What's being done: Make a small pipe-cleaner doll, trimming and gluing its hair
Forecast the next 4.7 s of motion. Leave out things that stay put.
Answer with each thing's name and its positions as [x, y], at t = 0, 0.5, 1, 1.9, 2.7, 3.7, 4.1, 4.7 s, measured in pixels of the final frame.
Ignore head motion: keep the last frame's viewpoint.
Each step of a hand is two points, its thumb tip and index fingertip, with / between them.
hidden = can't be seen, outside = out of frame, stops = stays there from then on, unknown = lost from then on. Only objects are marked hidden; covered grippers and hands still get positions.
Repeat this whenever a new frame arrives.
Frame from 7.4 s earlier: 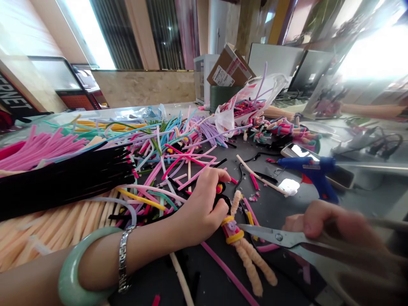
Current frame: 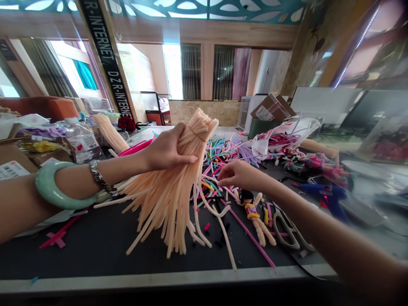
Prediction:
banded bundle of peach pipe cleaners: [178, 177] [187, 174] [191, 149] [212, 136] [209, 135] [206, 133] [215, 132] [216, 136]
left hand: [199, 160]/[188, 140] [209, 158]/[204, 139] [210, 134]/[203, 114] [224, 106]/[216, 92] [204, 103]/[195, 96] unknown
right hand: [218, 182]/[222, 183] [213, 154]/[221, 162] [221, 168]/[229, 168] [206, 132]/[203, 131] [202, 140]/[197, 144] [202, 143]/[201, 145] [214, 144]/[213, 145] [218, 147]/[216, 148]

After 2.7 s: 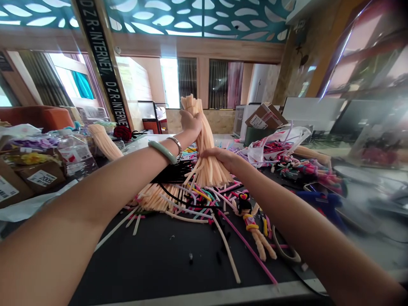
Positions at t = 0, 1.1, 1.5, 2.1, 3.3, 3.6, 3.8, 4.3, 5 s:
banded bundle of peach pipe cleaners: [205, 144] [203, 143] [211, 141] [213, 145] [203, 155] [190, 159] [185, 159] [180, 152] [189, 151]
right hand: [198, 150]/[193, 153] [198, 152]/[197, 154] [210, 153]/[209, 154] [215, 156]/[213, 157] [208, 163]/[207, 164] [194, 167]/[194, 160] [193, 181]/[192, 154] [188, 177]/[193, 145] [211, 154]/[210, 149]

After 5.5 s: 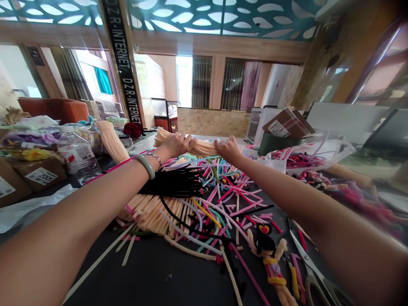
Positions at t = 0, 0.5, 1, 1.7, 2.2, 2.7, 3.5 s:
banded bundle of peach pipe cleaners: [196, 146] [182, 147] [183, 159] [189, 161] stops
bundle of black pipe cleaners: [167, 183] [167, 183] [167, 183] [167, 183] [152, 188] [161, 185] hidden
left hand: [189, 143]/[195, 142] [173, 146]/[179, 141] [163, 163]/[172, 155] [146, 158]/[157, 151] unknown
right hand: [217, 153]/[217, 146] [200, 150]/[201, 144] [206, 163]/[206, 158] [219, 162]/[213, 147] [172, 205]/[182, 187] [186, 206]/[185, 196] [157, 248]/[151, 238]

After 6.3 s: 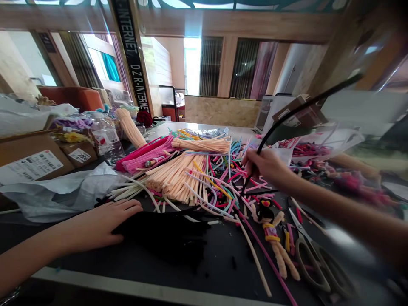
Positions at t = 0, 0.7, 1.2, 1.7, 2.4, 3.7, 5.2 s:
pipe-cleaner doll with black hair: [271, 233] [271, 233] [271, 229] [275, 222] [282, 211] [275, 203] [273, 190]
bundle of black pipe cleaners: [153, 233] [188, 266] hidden hidden hidden hidden hidden
single long black pipe cleaner: [280, 121] [217, 178] stops
left hand: [112, 224]/[144, 210] [237, 254]/[243, 240] [256, 215]/[250, 212] [270, 211]/[258, 206] [273, 199]/[260, 190] [266, 206]/[279, 204] [274, 216]/[276, 182]
right hand: [245, 152]/[238, 166] [262, 181]/[262, 182] [275, 202]/[281, 208] [278, 191]/[277, 199] [305, 193]/[301, 196] [292, 219]/[297, 204] [286, 203]/[281, 195]

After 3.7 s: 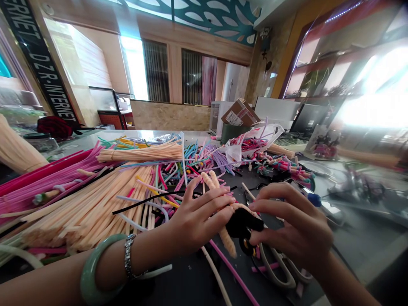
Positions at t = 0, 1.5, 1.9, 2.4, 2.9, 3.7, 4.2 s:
pipe-cleaner doll with black hair: [229, 212] [227, 194] [224, 188] [224, 192] [227, 197] stops
left hand: [222, 218]/[236, 211] [233, 227]/[230, 183] [219, 209]/[226, 191] [221, 213]/[220, 206] [218, 222]/[221, 215] stops
right hand: [250, 233]/[252, 209] [242, 207]/[235, 198] [232, 215]/[226, 207] [237, 213]/[227, 217] [233, 205]/[234, 204] [235, 201]/[238, 203] [234, 200]/[237, 200]

